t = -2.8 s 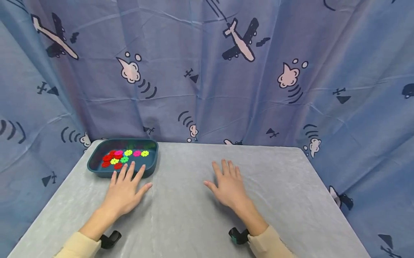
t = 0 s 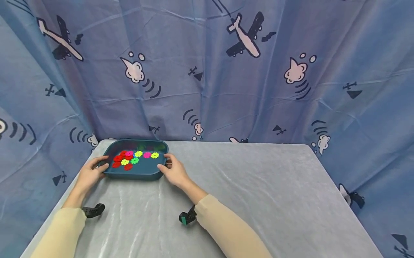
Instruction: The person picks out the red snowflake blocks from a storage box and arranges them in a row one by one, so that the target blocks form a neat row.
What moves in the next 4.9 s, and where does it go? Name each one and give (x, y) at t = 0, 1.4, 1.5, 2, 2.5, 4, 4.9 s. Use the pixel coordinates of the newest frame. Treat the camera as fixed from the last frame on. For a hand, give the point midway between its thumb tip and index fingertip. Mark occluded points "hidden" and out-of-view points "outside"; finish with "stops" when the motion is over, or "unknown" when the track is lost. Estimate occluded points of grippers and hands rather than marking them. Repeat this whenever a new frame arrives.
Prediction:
dark teal storage box: (136, 159) (174, 165) (178, 167) (190, 179) (190, 184) stops
red snowflake block: (128, 167) (164, 174) (168, 176) (179, 187) (179, 192) stops
red snowflake block: (129, 158) (164, 164) (167, 165) (178, 175) (178, 180) stops
left hand: (117, 159) (154, 167) (157, 169) (169, 180) (169, 185) (170, 176) (170, 177)
right hand: (169, 159) (209, 165) (213, 167) (226, 177) (227, 181) (190, 180) (186, 191)

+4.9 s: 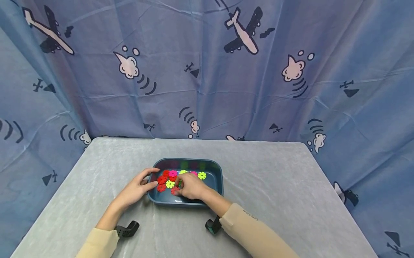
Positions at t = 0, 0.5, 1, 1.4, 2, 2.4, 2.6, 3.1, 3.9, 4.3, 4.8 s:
red snowflake block: (175, 191) (176, 190) (178, 187) (186, 184) (211, 170) (226, 164) (227, 165) (228, 171) stops
right hand: (182, 190) (184, 190) (187, 185) (195, 182) (220, 169) (235, 163) (237, 165) (237, 170) (237, 167) (228, 160) (209, 163)

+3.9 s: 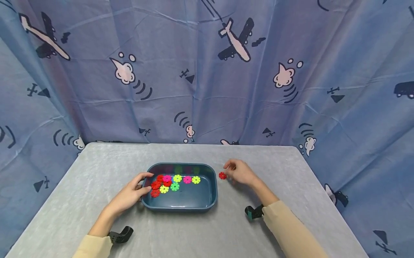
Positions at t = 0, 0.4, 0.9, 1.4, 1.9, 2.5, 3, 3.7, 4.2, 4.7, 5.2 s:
right hand: (232, 170) (223, 163) (204, 166) (187, 173) (178, 180) (176, 184) (175, 181) (177, 184) (174, 184) (175, 186) (175, 188)

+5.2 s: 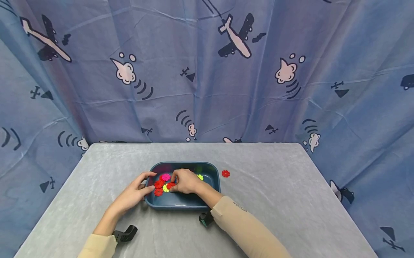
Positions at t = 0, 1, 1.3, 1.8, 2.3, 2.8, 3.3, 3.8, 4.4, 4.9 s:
red snowflake block: (171, 186) (171, 186) (171, 186) (171, 184) (172, 183) (182, 178) (201, 171) (224, 164) (233, 173) (234, 174)
right hand: (178, 186) (179, 187) (179, 187) (180, 186) (182, 181) (191, 178) (210, 171) (233, 162) (242, 169) (241, 170)

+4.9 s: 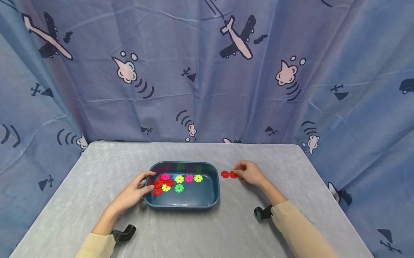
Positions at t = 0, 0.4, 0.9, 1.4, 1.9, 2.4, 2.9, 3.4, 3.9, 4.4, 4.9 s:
right hand: (241, 170) (237, 166) (221, 164) (200, 166) (186, 170) (179, 176) (177, 182) stops

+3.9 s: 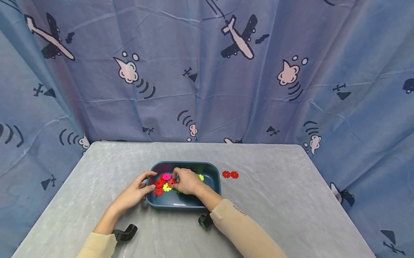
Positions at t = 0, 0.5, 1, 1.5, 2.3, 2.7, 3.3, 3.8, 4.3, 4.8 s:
red snowflake block: (171, 183) (171, 184) (170, 184) (174, 177) (207, 165) (226, 164) (241, 173) stops
right hand: (180, 183) (179, 185) (178, 183) (182, 177) (215, 164) (234, 164) (249, 172) (251, 173) (248, 169) (232, 167)

